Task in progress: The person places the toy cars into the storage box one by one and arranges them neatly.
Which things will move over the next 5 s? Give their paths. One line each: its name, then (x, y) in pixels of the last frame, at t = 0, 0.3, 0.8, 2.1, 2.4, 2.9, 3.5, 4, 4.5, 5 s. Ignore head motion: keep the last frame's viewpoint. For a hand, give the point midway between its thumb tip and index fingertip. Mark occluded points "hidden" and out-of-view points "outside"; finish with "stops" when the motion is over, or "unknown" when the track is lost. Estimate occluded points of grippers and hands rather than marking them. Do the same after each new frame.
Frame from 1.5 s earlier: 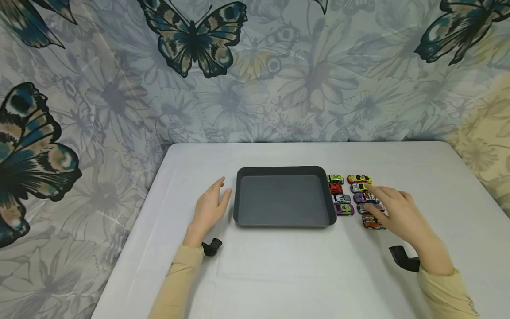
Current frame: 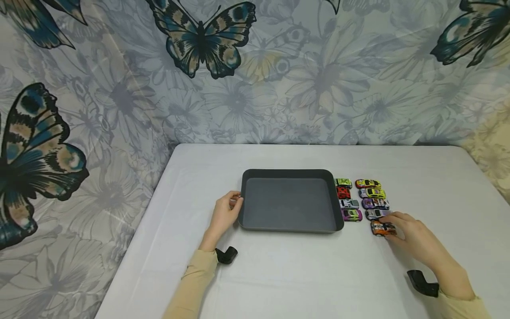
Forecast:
orange and white toy car: (383, 228) (383, 228) (383, 226) (336, 184) (319, 180) (300, 180) (284, 180) (275, 180) (266, 182) (257, 180)
right hand: (391, 230) (390, 230) (392, 227) (342, 187) (326, 182) (307, 181) (290, 181) (280, 180) (271, 182) (264, 181)

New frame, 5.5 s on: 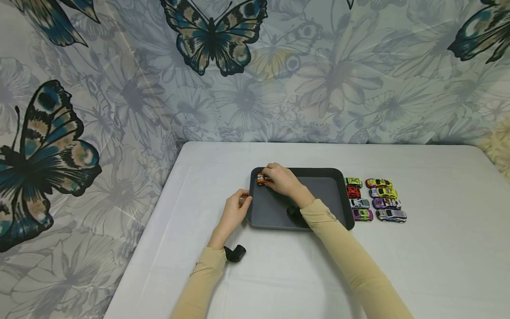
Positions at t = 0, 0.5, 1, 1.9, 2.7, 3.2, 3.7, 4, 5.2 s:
right hand: (270, 180) (269, 179) (270, 179) (270, 180) (302, 178) (344, 182) (379, 196) (390, 205) (406, 217)

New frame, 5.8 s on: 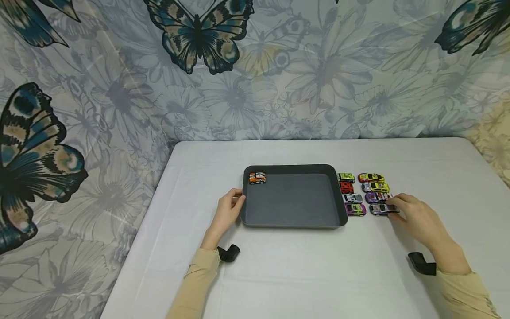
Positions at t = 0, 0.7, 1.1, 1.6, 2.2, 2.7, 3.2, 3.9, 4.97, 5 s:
silver and black toy car: (384, 209) (379, 202) (366, 194) (341, 188) (316, 186) (298, 186) (283, 185) (270, 185) (258, 186) (257, 186)
right hand: (397, 211) (393, 204) (377, 196) (353, 189) (326, 186) (309, 187) (294, 187) (280, 186) (268, 189) (268, 188)

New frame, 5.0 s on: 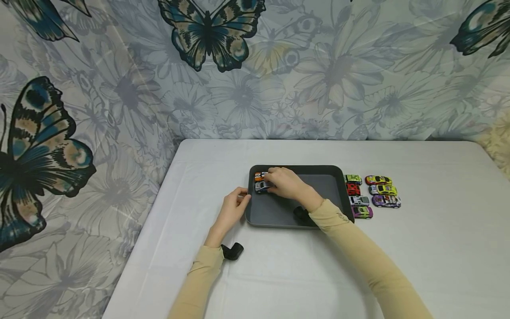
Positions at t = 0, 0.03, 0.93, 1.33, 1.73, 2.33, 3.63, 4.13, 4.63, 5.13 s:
right hand: (274, 189) (274, 189) (271, 188) (272, 186) (289, 182) (332, 181) (396, 198) (400, 200) stops

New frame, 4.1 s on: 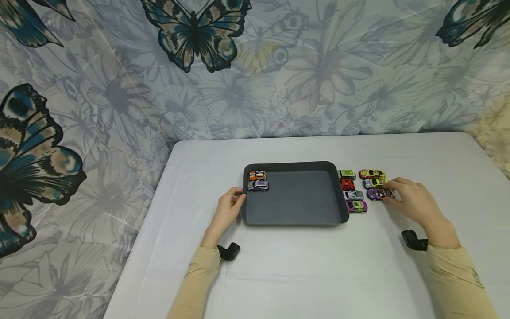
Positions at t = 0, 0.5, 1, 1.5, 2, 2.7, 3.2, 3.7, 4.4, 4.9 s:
purple and white toy car: (381, 193) (380, 193) (381, 193) (375, 185) (356, 175) (319, 172) (300, 179) (283, 185) (266, 191) (257, 193)
right hand: (392, 193) (392, 194) (394, 195) (387, 188) (367, 177) (330, 173) (310, 181) (294, 187) (277, 193) (269, 194)

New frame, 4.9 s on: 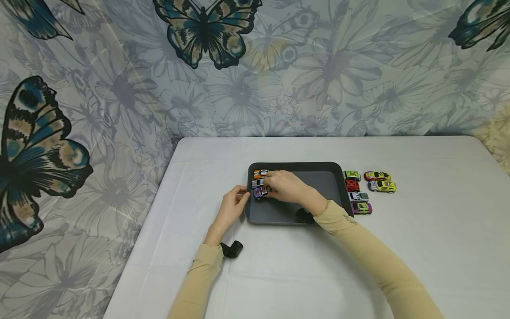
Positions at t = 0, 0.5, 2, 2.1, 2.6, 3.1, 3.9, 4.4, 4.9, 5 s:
right hand: (273, 194) (271, 194) (275, 186) (281, 183) (321, 175) (362, 179) (394, 183) stops

